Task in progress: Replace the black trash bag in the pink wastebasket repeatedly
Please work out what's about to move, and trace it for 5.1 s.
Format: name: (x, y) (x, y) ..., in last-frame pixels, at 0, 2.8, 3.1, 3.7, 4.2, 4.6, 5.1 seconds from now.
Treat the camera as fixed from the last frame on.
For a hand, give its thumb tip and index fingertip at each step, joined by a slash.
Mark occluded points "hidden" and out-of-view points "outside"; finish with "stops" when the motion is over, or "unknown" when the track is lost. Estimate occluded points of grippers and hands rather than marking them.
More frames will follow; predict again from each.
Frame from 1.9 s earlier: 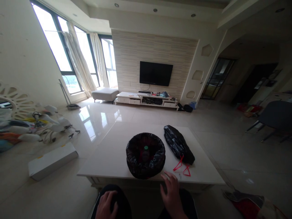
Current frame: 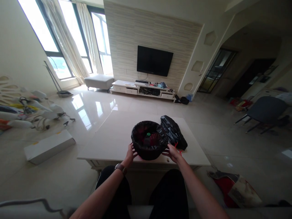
black trash bag with red drawstrings: (149, 140) (150, 138) (150, 138) (149, 137) (151, 132) (154, 130) (156, 130)
left hand: (133, 144)/(136, 144) (138, 126)/(136, 129) (138, 121)/(139, 122) (138, 117)/(140, 118) (133, 111)/(133, 109) (148, 98)/(147, 97) (156, 98)/(155, 95)
right hand: (166, 145)/(163, 144) (167, 134)/(171, 135) (168, 130)/(170, 130) unknown

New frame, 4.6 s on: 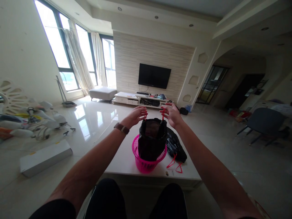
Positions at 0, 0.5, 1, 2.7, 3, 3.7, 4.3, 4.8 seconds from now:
black trash bag with red drawstrings: (152, 140) (154, 140) (148, 135) hidden (231, 149) (222, 157) (206, 156) (198, 156)
pink plastic wastebasket: (149, 155) (149, 155) (149, 155) (148, 153) (146, 150) (143, 148) (141, 145) (141, 145)
left hand: (146, 109)/(146, 108) (153, 110)/(152, 107) (148, 126)/(144, 118) (141, 154)/(138, 153) (137, 152)/(135, 151) (135, 152)/(132, 151) (134, 149)/(132, 150) (135, 149)/(132, 150)
right hand: (163, 107)/(166, 105) (155, 112)/(157, 108) (155, 91)/(158, 83) unknown

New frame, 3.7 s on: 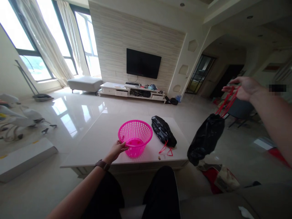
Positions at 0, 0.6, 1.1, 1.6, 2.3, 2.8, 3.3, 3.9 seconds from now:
black trash bag with red drawstrings: (206, 139) (193, 140) (186, 140) (176, 156) (175, 154) stops
left hand: (127, 142)/(124, 142) (126, 140)/(124, 141) (127, 139)/(124, 140) (127, 140)/(124, 141) (114, 155)/(109, 155) (104, 184)/(98, 176) unknown

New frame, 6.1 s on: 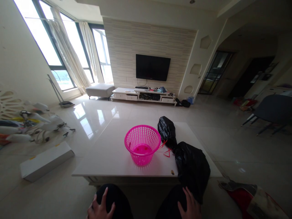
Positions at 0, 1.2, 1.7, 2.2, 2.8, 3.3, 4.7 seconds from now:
right hand: (181, 201)/(183, 189) (181, 200)/(183, 189) (182, 200)/(183, 189) (181, 200)/(183, 189) (181, 200)/(183, 189) (181, 200)/(183, 189) (183, 206)/(184, 195)

